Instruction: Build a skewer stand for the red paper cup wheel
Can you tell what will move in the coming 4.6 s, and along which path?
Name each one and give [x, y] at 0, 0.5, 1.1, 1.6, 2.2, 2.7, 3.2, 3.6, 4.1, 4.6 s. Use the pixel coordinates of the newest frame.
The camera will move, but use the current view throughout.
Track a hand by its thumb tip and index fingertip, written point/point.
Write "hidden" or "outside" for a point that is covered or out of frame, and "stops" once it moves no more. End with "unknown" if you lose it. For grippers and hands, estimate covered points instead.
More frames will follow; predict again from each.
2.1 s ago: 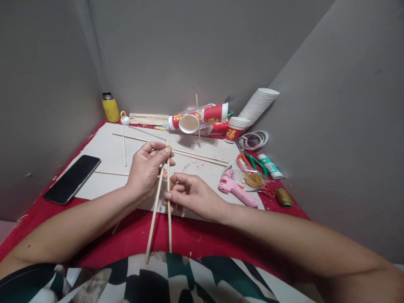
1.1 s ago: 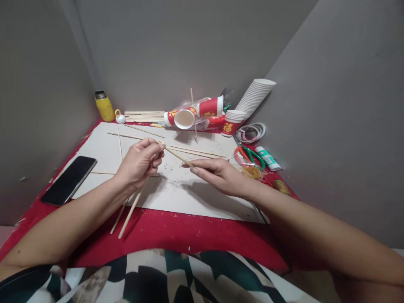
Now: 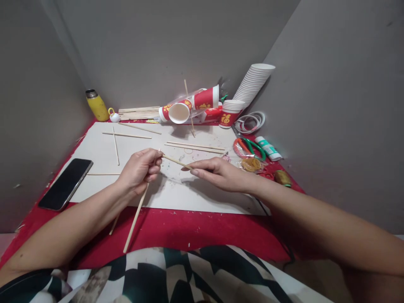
pair of wooden skewers tied together: [157, 167] [161, 170] [162, 170] [164, 170] [138, 160] [125, 152] [125, 151] [126, 151] [143, 154] [150, 165]
wooden skewer: [194, 149] [194, 149] [194, 149] [194, 149] [194, 149] [192, 147] [193, 149] [209, 125] [229, 135] [232, 151]
left hand: [166, 154]/[159, 159] [165, 158]/[170, 158] [171, 160]/[162, 167] [172, 160]/[174, 162] [144, 144]/[145, 144] [126, 136]/[124, 134] unknown
right hand: [193, 172]/[181, 171] [200, 175]/[188, 176] [197, 176]/[186, 179] [198, 178]/[188, 183] [203, 158]/[195, 153] [198, 146]/[195, 145] [188, 149]/[189, 150] [202, 130]/[206, 132] [218, 132]/[222, 135] [221, 144]/[227, 148]

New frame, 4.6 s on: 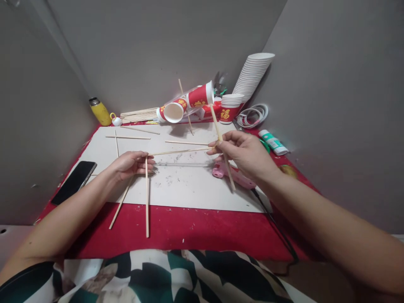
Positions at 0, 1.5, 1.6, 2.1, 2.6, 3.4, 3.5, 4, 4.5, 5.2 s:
pair of wooden skewers tied together: [146, 165] [137, 166] [138, 166] [163, 177] [171, 180] [166, 179] [167, 179] [164, 179] [153, 179] [158, 191]
wooden skewer: [222, 147] [201, 157] [203, 157] [212, 161] [207, 159] [207, 174] [207, 176] [202, 178] [187, 162] [188, 183]
yellow rubber band: hidden hidden hidden hidden hidden [200, 179] [200, 178] [193, 181] [188, 186] [232, 138]
left hand: [148, 156]/[153, 157] [140, 155]/[141, 155] [142, 156]/[143, 157] [143, 169]/[143, 156] [196, 169]/[198, 170] [194, 153]/[195, 153] [194, 151]/[192, 154] [192, 145]/[187, 152] [177, 131]/[177, 134] [190, 142]/[187, 146]
right hand: [211, 141]/[218, 145] [192, 158]/[200, 161] [192, 156]/[201, 160] [201, 161]/[210, 164] [199, 162]/[207, 164] [196, 172]/[205, 175] [195, 173]/[204, 176] [193, 175]/[198, 173] [191, 187]/[188, 181] [214, 141]/[213, 135]

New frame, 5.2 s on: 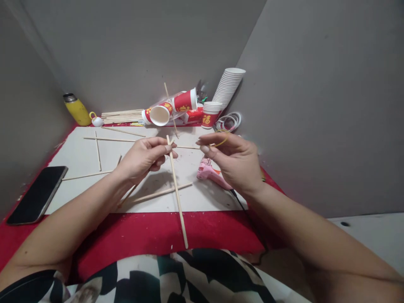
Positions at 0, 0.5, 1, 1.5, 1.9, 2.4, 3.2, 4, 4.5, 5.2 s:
pair of wooden skewers tied together: [145, 199] [149, 201] [151, 199] [151, 203] [151, 201] [151, 200] [152, 200] [146, 197] [144, 199] [144, 215]
wooden skewer: [177, 189] [185, 198] [184, 199] [184, 198] [183, 200] [183, 200] [179, 191] [175, 185] [176, 188] [181, 203]
yellow rubber band: [217, 144] [184, 151] [182, 151] [182, 151] [191, 142] [178, 152] [178, 151] [178, 151] [179, 153] [178, 159]
left hand: [178, 147]/[175, 151] [185, 160]/[184, 147] [185, 161]/[176, 157] [186, 161]/[179, 156] [186, 162]/[176, 158] [185, 166]/[180, 158] [184, 159]/[178, 147] [179, 152]/[171, 148] [182, 158]/[173, 154] [185, 171]/[178, 168]
right hand: [201, 147]/[200, 141] [187, 149]/[192, 167] [187, 143]/[187, 152] [196, 139]/[195, 145] [193, 140]/[183, 135] [176, 159]/[172, 156] [180, 154]/[178, 153] [182, 150]/[189, 152] [179, 152]/[185, 153] [167, 157]/[183, 157]

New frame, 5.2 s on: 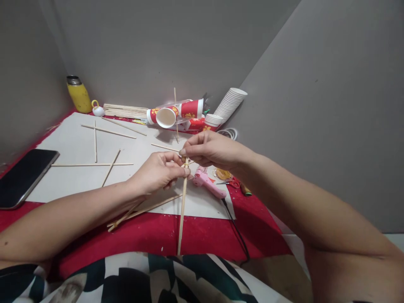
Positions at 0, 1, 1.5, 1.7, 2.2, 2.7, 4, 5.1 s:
wooden skewer: [183, 205] [170, 201] [169, 199] [172, 201] [169, 202] [169, 203] [167, 202] [171, 203]
left hand: [191, 174]/[183, 169] [195, 164]/[185, 158] [189, 160]/[183, 156] [188, 165]/[184, 159] [191, 169]/[182, 162] [189, 166]/[183, 161] [183, 166]/[178, 159] [190, 168]/[185, 166]
right hand: [177, 157]/[191, 160] [189, 168]/[196, 179] [192, 164]/[194, 168] [187, 161]/[192, 163] [185, 157]/[184, 156] [183, 156]/[183, 157] [183, 165]/[184, 166] [184, 158]/[184, 155]

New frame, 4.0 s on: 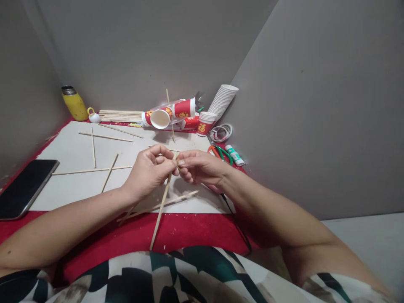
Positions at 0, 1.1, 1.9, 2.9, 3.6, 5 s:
pair of wooden skewers tied together: [145, 210] [136, 218] [136, 220] [124, 199] [123, 187] [117, 186]
wooden skewer: [163, 201] [168, 202] [166, 202] [175, 163] [174, 163] [156, 152]
yellow rubber band: [175, 158] [178, 158] hidden [157, 136] [148, 134] [129, 144]
left hand: [176, 166]/[172, 159] [183, 167]/[179, 166] [179, 164]/[172, 162] [170, 142]/[165, 140] [150, 134]/[153, 134] [133, 142]/[132, 140]
right hand: [177, 164]/[179, 165] [178, 158]/[177, 155] [179, 160]/[174, 164] [184, 173]/[179, 173] [179, 167]/[172, 164] [174, 189]/[180, 196]

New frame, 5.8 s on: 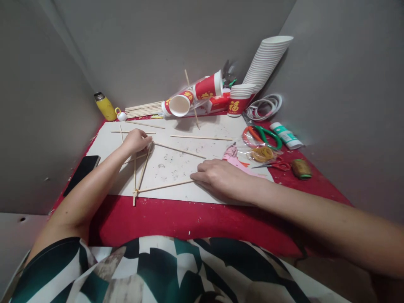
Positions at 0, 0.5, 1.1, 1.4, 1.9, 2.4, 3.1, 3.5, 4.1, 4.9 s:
wooden skewer: [178, 150] [179, 164] stops
wooden skewer: [135, 173] [143, 148] stops
clear bag of rubber bands: [262, 153] [262, 153] [262, 153] [263, 150] [267, 148] [283, 136] [299, 107] [268, 122] [280, 125] [269, 129]
left hand: [152, 141]/[150, 141] [126, 137]/[124, 143] [177, 158]/[170, 165] [228, 160]/[222, 164] [252, 122]/[252, 123] [255, 120]/[251, 121] [312, 121]/[297, 113] [286, 133]/[280, 127] [288, 139]/[277, 137] [276, 141]/[274, 141]
right hand: [200, 178]/[203, 185] [217, 170]/[211, 167] [279, 131]/[282, 137] [264, 145]/[268, 149] [267, 139]/[268, 138] [290, 125]/[283, 127] [315, 104]/[321, 112] [370, 99]/[350, 91] [328, 111]/[304, 112] [281, 132]/[271, 131]

